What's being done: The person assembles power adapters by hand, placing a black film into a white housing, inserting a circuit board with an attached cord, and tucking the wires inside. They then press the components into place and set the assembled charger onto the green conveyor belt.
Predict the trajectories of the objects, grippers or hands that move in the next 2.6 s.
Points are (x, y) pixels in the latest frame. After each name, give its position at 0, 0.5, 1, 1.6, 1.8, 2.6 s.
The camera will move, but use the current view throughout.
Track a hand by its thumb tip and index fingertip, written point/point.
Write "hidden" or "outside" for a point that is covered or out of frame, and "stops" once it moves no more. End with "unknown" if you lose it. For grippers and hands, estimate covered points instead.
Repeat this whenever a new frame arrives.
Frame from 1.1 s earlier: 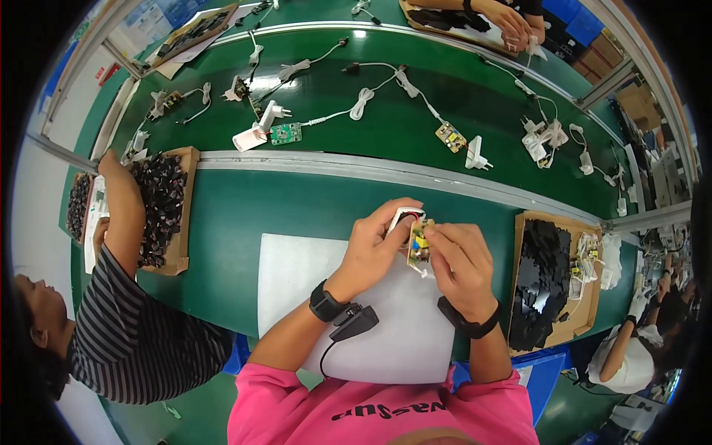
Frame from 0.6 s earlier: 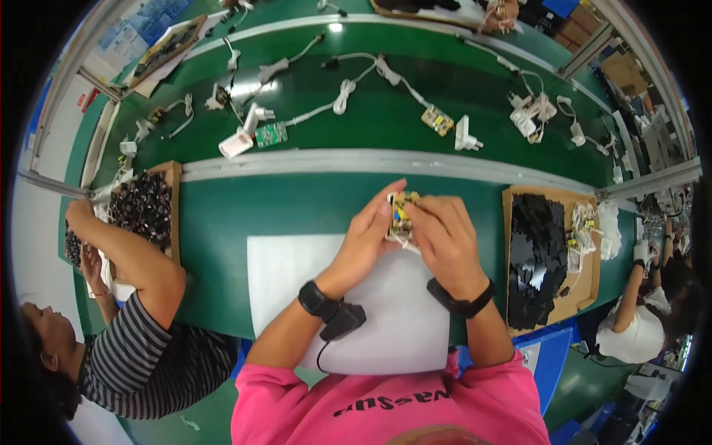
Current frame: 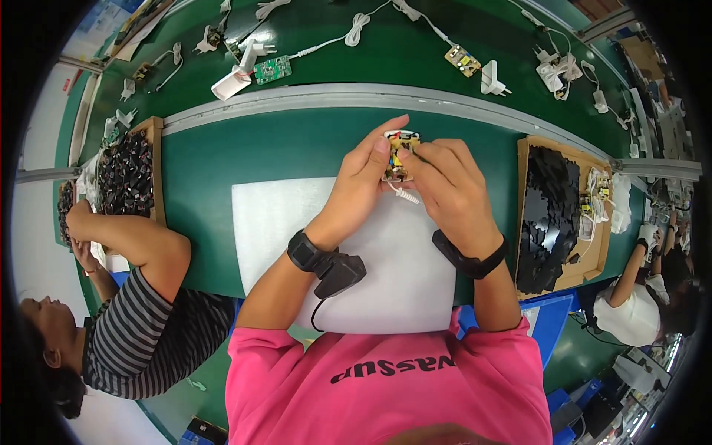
white adapter housing: (399, 149) (398, 150) (400, 147) (411, 159) stops
yellow circuit board with white cord: (402, 158) (398, 159) (401, 156) (422, 169) (421, 167) hidden
left hand: (383, 133)/(407, 122) (380, 132)/(408, 125) (385, 133)/(413, 129) (411, 165)/(423, 153) (410, 159)/(420, 149) (428, 181)/(430, 158)
right hand: (416, 177)/(404, 153) (415, 178)/(403, 151) (418, 176)/(408, 156) (435, 170)/(446, 142) (434, 167)/(442, 148) (431, 172)/(438, 142)

